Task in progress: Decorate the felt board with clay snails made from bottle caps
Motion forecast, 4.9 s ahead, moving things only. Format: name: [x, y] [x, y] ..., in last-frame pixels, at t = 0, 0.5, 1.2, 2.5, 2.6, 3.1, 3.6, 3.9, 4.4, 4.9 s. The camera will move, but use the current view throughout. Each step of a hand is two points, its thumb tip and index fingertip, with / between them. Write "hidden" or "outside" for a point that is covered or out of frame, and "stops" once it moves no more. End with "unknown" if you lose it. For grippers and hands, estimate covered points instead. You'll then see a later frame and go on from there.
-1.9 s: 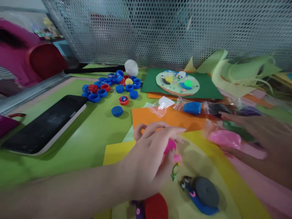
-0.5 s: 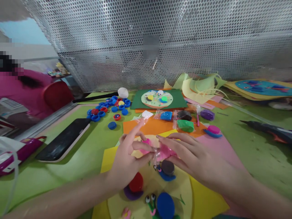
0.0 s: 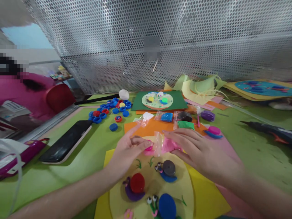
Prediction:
plastic bag of pink clay: [168, 145] [179, 135] [183, 132] [165, 150] [165, 151] [165, 155] [164, 156] [165, 152] [172, 139] [173, 139]
left hand: [150, 139]/[141, 124] [150, 143]/[139, 122] [149, 143]/[141, 124] [151, 149]/[144, 124] [151, 149]/[145, 124] [156, 153]/[147, 126] [152, 151]/[144, 125] [151, 147]/[144, 124] [147, 143]/[138, 122] [148, 146]/[140, 125]
right hand: [176, 149]/[166, 134] [180, 136]/[177, 124] [180, 134]/[182, 120] [175, 149]/[164, 139] [173, 150]/[163, 138] [174, 153]/[161, 143] [174, 155]/[162, 145] [175, 152]/[163, 141] [175, 143]/[171, 128] [177, 141]/[171, 127]

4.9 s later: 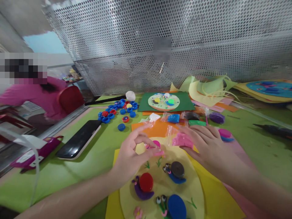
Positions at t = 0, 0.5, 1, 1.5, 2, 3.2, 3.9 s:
plastic bag of pink clay: [181, 140] [184, 136] [186, 134] [190, 132] [187, 132] stops
left hand: [157, 146]/[149, 125] [155, 145]/[149, 124] [160, 151]/[151, 129] [156, 147]/[155, 139] [159, 148]/[156, 138] [164, 154]/[168, 142] [162, 154]/[171, 140]
right hand: [186, 142]/[180, 128] [186, 138]/[182, 125] [188, 134]/[186, 124] [193, 133]/[192, 125] [189, 135]/[188, 126] [180, 145]/[175, 144] unknown

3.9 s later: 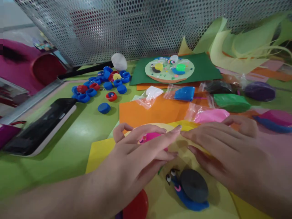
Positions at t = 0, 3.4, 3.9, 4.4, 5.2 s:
plastic bag of pink clay: [210, 116] [210, 116] [210, 116] [210, 116] [201, 152]

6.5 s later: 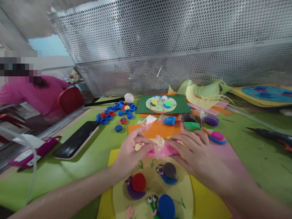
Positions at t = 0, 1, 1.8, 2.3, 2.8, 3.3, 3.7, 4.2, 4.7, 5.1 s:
plastic bag of pink clay: [167, 149] [181, 135] [169, 144] [166, 149] [164, 153] [164, 154] [172, 143] [175, 140] [176, 138] [180, 137]
left hand: [153, 143]/[148, 128] [150, 142]/[144, 126] [153, 146]/[147, 127] [153, 150]/[147, 124] [152, 153]/[145, 123] [153, 154]/[156, 131] [147, 141]/[143, 119] [150, 144]/[138, 117] [149, 144]/[136, 117] [149, 143]/[140, 120]
right hand: [172, 150]/[167, 143] [184, 136]/[181, 131] [176, 147]/[171, 139] [175, 150]/[170, 145] [171, 154]/[166, 148] [172, 153]/[167, 149] [177, 146]/[174, 136] [179, 143]/[175, 134] [180, 140]/[177, 132] [184, 138]/[180, 133]

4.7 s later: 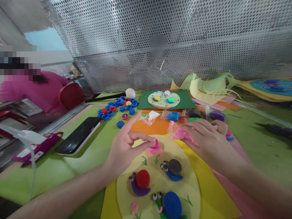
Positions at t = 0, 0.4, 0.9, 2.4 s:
plastic bag of pink clay: [181, 134] [185, 133] stops
left hand: [154, 140]/[139, 112] [153, 139]/[143, 115] [154, 141]/[149, 121] [161, 151]/[168, 137]
right hand: [185, 136]/[181, 128] [189, 134]/[185, 129] [194, 134]/[193, 126] [190, 137]/[189, 127]

